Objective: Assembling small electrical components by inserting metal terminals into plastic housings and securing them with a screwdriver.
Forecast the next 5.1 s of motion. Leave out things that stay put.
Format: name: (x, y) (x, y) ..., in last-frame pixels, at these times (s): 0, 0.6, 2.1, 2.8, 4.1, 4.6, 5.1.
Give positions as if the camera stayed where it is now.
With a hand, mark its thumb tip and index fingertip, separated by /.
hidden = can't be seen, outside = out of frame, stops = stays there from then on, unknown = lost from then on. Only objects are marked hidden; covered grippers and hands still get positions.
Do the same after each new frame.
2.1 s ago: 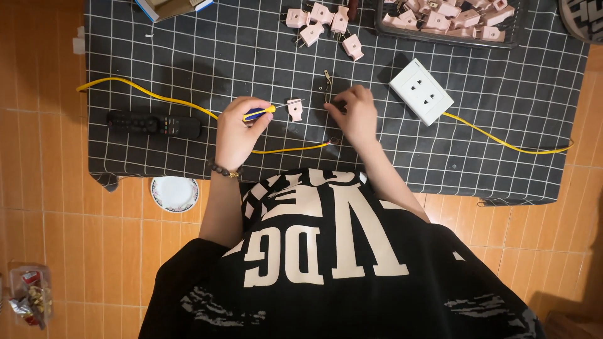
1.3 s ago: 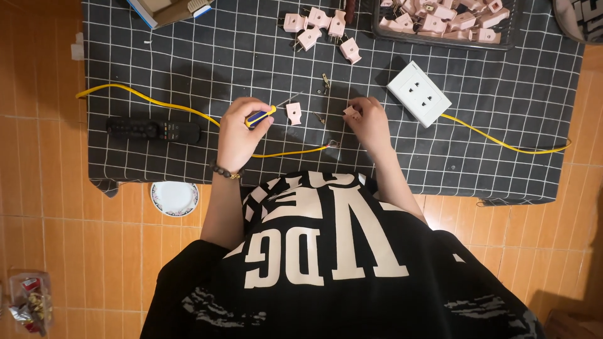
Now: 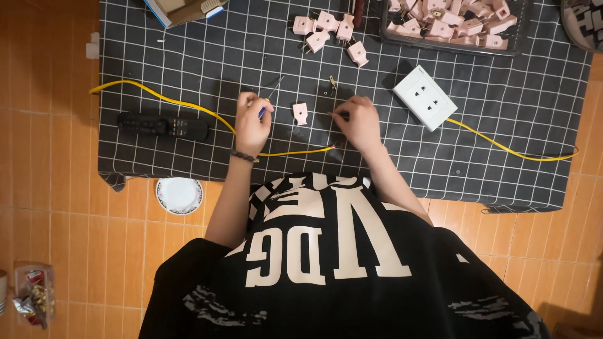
yellow and blue screwdriver: (267, 102) (275, 97) (274, 102) (274, 102) (307, 121) stops
open pink plug housing half: (345, 115) (365, 111) (362, 107) stops
brass plug terminal: (328, 114) (337, 115) (346, 114) (337, 125) (363, 114) stops
left hand: (266, 110)/(269, 110) (274, 110)/(276, 110) (339, 115)/(339, 114) (331, 114)/(337, 112) (306, 124)/(313, 115) stops
right hand: (334, 116)/(337, 114) (358, 116)/(367, 96) (356, 106)/(351, 115) (341, 131)/(331, 123) (371, 109)/(366, 105) (369, 112)/(365, 109) (366, 112)/(362, 110)

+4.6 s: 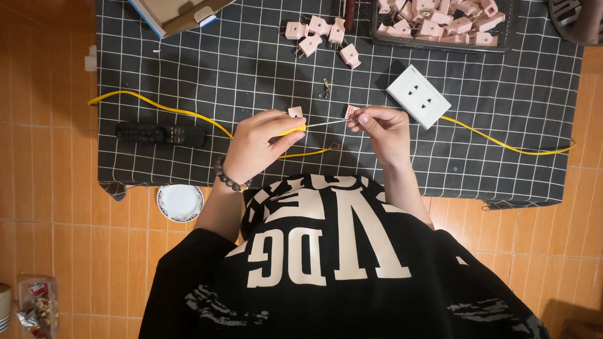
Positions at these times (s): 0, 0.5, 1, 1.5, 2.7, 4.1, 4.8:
yellow and blue screwdriver: (301, 128) (300, 130) (300, 129) (297, 123) (292, 119) (286, 112) (258, 103)
brass plug terminal: (353, 119) (352, 119) (353, 121) (350, 121) (345, 117) (346, 119) (328, 136)
left hand: (299, 132)/(306, 124) (298, 133)/(305, 124) (298, 133)/(306, 124) (296, 126)/(302, 116) (291, 115)/(295, 115) (286, 114)/(284, 108) (295, 120)/(301, 111)
right hand: (360, 116)/(357, 113) (358, 115)/(354, 114) (355, 117)/(353, 115) (351, 116)/(350, 115) (347, 114)/(345, 112) (349, 115)/(348, 112) (329, 133)/(328, 130)

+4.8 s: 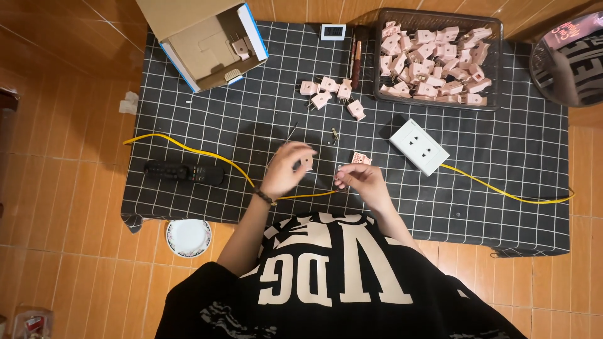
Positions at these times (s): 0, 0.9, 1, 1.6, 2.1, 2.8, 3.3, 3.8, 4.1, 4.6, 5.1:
open pink plug housing half: (361, 159) (361, 159) (359, 159) (354, 160) (336, 171) (338, 171) (337, 174) (335, 176) (337, 177) (340, 174) (343, 169)
left hand: (307, 162)/(313, 153) (324, 177)/(326, 176) (323, 176)/(325, 176) (320, 174)/(323, 174) (324, 173)/(327, 171) stops
right hand: (338, 175)/(337, 172) (343, 172)/(344, 161) (348, 169)/(352, 156) (351, 162)/(354, 159) (333, 178)/(331, 168) (340, 168)/(331, 158) (337, 172)/(330, 163) (330, 175)/(325, 168) (330, 178)/(328, 171) (328, 174)/(328, 169) (336, 167)/(330, 169)

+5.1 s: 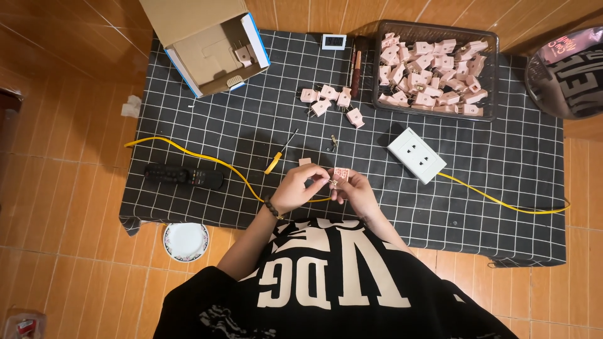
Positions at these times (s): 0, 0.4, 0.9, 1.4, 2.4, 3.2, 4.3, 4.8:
open pink plug housing half: (341, 175) (329, 187) (329, 189) (330, 188) (349, 156) (348, 159) (345, 164) (346, 166)
brass plug terminal: (333, 184) (329, 182) (328, 184) (326, 184) (340, 152) (341, 155) stops
left hand: (325, 179)/(328, 178) (324, 179)/(327, 177) (324, 180)/(327, 181) (322, 179)/(326, 180) (332, 150)/(337, 150) (331, 152)/(336, 154) (328, 154)/(335, 159) (329, 157)/(334, 162)
right hand: (334, 174)/(329, 176) (323, 189)/(324, 194) (326, 185)/(330, 199) (328, 181)/(328, 196) (345, 160)/(338, 152) (346, 162)/(338, 156) (340, 164)/(335, 155) (342, 165)/(337, 157)

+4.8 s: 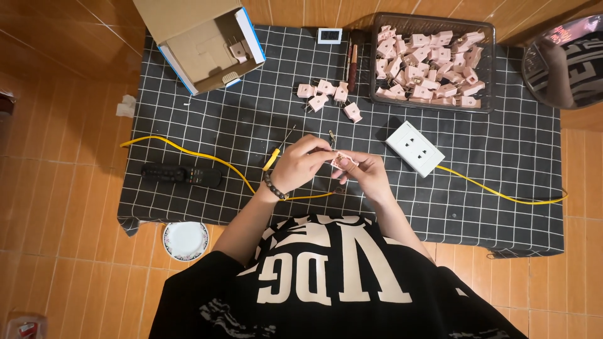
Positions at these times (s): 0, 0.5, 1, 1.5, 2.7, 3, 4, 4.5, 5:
yellow and blue screwdriver: (276, 153) (276, 153) (276, 153) (275, 151) (264, 133) (299, 144) (286, 138) (280, 141) (280, 141)
open pink plug housing half: (344, 161) (345, 162) (356, 157) (359, 153) (364, 148) (364, 147) (365, 155) (371, 157) (365, 155)
brass plug terminal: (339, 154) (339, 154) (348, 150) (354, 147) (361, 140) (360, 139) (361, 147) (367, 148) (362, 146)
brass plug terminal: (332, 135) (332, 135) (332, 135) (332, 135) (332, 135) (332, 135) (332, 135) (335, 132) (346, 145)
left hand: (327, 152)/(332, 157) (328, 155)/(334, 158) (303, 161)/(306, 148) (279, 173)/(271, 149) (268, 137)/(261, 126) (295, 151)/(296, 138) (288, 139)/(290, 134) (331, 131)/(332, 131) (336, 141)/(341, 141)
right hand: (340, 160)/(335, 152) (342, 160)/(337, 154) (353, 155)/(347, 149) (358, 152)/(352, 147) (367, 147)/(358, 142) (363, 150)/(358, 139) (368, 155)/(361, 149) (371, 156)/(366, 150) (361, 162)/(360, 148)

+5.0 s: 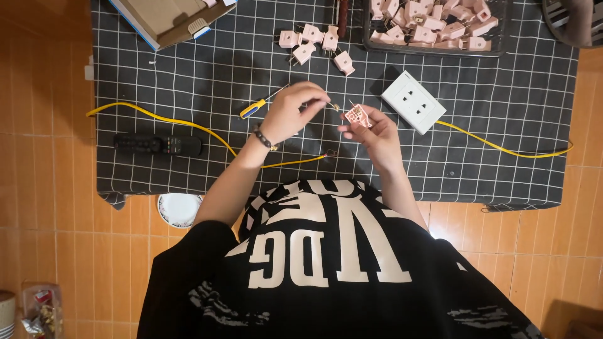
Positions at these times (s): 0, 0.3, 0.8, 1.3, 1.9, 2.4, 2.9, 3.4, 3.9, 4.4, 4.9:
yellow and blue screwdriver: (260, 104) (260, 104) (260, 104) (260, 104) (260, 104) (259, 105) (266, 104) (305, 136) (317, 130) hidden hidden
open pink plug housing half: (357, 116) (353, 118) (349, 122) (347, 122) (346, 121) (350, 116) (358, 113) (355, 116) (350, 118) (342, 127) (345, 126)
brass plug terminal: (353, 105) (348, 108) (342, 112) (340, 112) (339, 112) (346, 106) (358, 103) (353, 106) (349, 110) hidden hidden
brass plug terminal: (334, 106) (340, 119) (338, 123) (336, 122) (333, 118) (339, 111) (350, 107) (346, 112) (342, 116) hidden hidden
left hand: (324, 101)/(330, 100) (332, 112)/(337, 115) (330, 116)/(335, 122) (328, 117)/(333, 121) (312, 114)/(318, 109) (252, 119)/(255, 100) (270, 110)/(271, 95) (304, 140)/(310, 131) (320, 136)/(314, 129) (323, 126)/(321, 128) (328, 132)/(326, 128)
right hand: (353, 124)/(352, 108) (345, 129)/(345, 109) (343, 130)/(341, 113) (340, 128)/(338, 114) (340, 126)/(337, 113) (344, 119)/(343, 108) (353, 114)/(351, 102) (349, 118)/(349, 107) (345, 121)/(345, 110) (337, 131)/(336, 119) (339, 129)/(339, 119)

